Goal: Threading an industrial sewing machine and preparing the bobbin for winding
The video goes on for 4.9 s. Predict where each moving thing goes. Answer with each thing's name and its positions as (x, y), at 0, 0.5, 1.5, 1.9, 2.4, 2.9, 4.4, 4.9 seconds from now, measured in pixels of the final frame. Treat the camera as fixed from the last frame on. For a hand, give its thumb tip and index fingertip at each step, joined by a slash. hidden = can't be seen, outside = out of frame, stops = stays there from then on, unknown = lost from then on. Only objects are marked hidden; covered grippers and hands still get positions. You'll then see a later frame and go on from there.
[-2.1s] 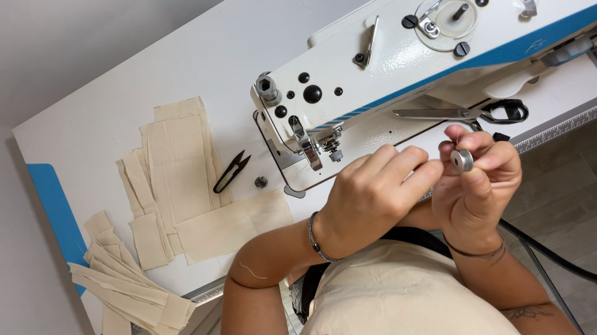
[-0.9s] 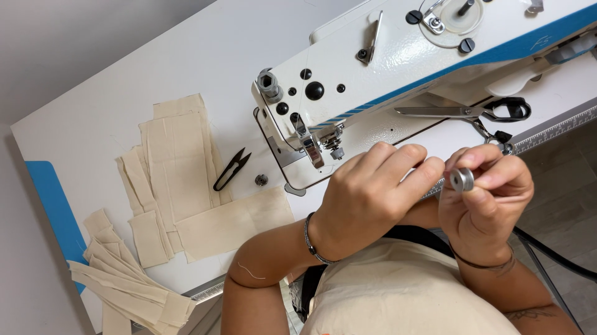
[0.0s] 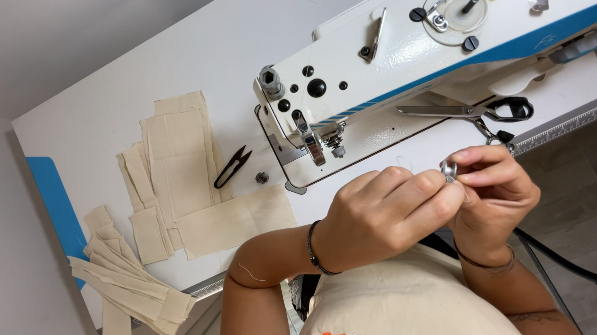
silver metal bobbin: (449, 171) (443, 182) (433, 202) (477, 160) outside outside (481, 16) (483, 17)
white sewing thread: (410, 166) (377, 150) (386, 125) (385, 125) (498, 58) outside outside outside
left hand: (442, 178)/(452, 190) (414, 181)/(424, 176) (427, 161)/(435, 161) (462, 178)/(469, 185) (484, 82)/(477, 75) outside (488, 36)/(473, 7) (516, 41)/(484, 3)
right hand: (454, 190)/(464, 181) (421, 194)/(432, 194) (433, 211)/(447, 207) (476, 171)/(491, 171) outside outside (480, 15)/outside (479, 19)/outside

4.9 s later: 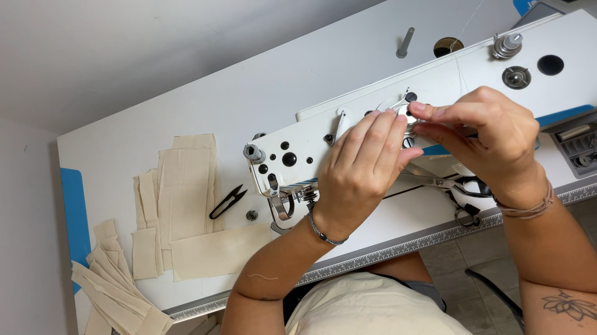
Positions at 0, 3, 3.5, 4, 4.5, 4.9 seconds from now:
silver metal bobbin: (410, 123) (395, 122) stops
white sewing thread: (460, 76) hidden hidden (431, 123) (428, 130) (429, 135)
left hand: (425, 148)/(402, 118) (248, 120)/(227, 136) (237, 122)/(228, 132) (235, 114)/(207, 136) (413, 253)/(385, 249) (407, 247)/(388, 241)
right hand: (413, 121)/(433, 109) (431, 88)/(437, 80) (429, 107)/(433, 113) (429, 116)/(432, 121) (431, 137)/(430, 132) (433, 139)/(432, 135)

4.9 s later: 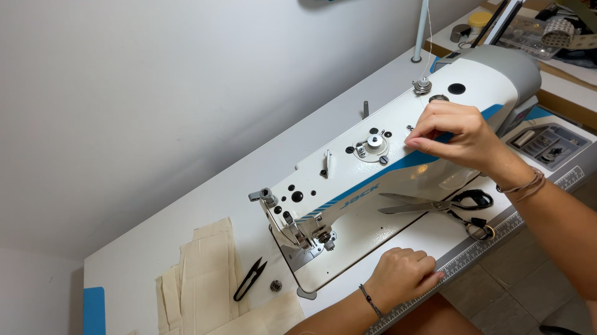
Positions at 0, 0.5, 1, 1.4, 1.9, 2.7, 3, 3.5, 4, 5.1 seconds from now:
white sewing thread: (404, 143) (405, 145) (403, 145) (404, 144) (401, 143) (424, 127) (438, 115) (435, 116) (431, 120) (431, 119)
left hand: (442, 273)/(422, 274) (442, 273)/(421, 275) (441, 272)/(421, 274) (442, 271)/(422, 272) (411, 212)/(393, 187) (369, 185)/(352, 165) stops
right hand: (408, 145)/(407, 143) (409, 145)/(408, 145) (406, 146)/(407, 144) (407, 145)/(407, 145) (403, 144)/(404, 141) (429, 130)/(433, 124) (439, 110)/(447, 111) (435, 111)/(444, 112) stops

